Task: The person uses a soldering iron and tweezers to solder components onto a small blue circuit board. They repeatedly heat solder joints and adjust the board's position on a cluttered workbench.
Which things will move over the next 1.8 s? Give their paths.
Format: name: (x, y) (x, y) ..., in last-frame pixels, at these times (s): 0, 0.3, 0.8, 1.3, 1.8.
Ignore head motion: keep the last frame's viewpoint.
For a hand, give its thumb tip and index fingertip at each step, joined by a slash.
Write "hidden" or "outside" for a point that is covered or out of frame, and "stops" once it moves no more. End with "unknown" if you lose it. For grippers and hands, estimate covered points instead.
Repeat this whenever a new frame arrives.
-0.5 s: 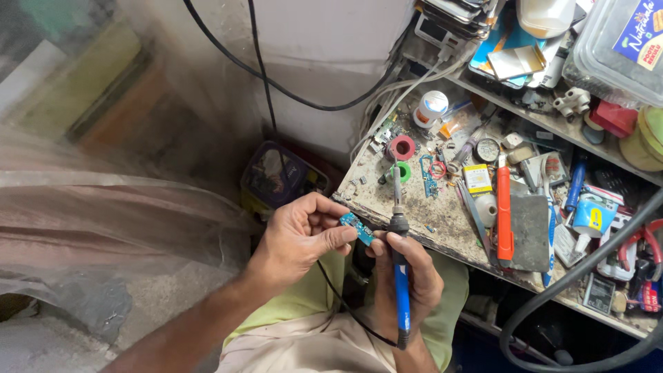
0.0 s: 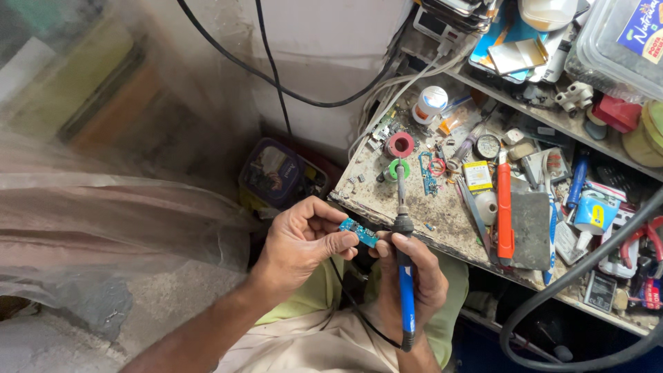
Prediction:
small blue circuit board: (358, 232) (367, 241) (368, 249) (366, 251) (374, 253)
blue and black soldering iron: (404, 254) (405, 255) (409, 259) (405, 259) (415, 263)
left hand: (349, 236)/(342, 222) (351, 256)/(347, 248) (346, 271)/(352, 263) (349, 273)/(353, 265) (352, 276)/(362, 266)
right hand: (378, 247)/(398, 238) (380, 248)/(400, 240) (381, 251)/(405, 244) (380, 251)/(401, 247) (386, 254)/(412, 252)

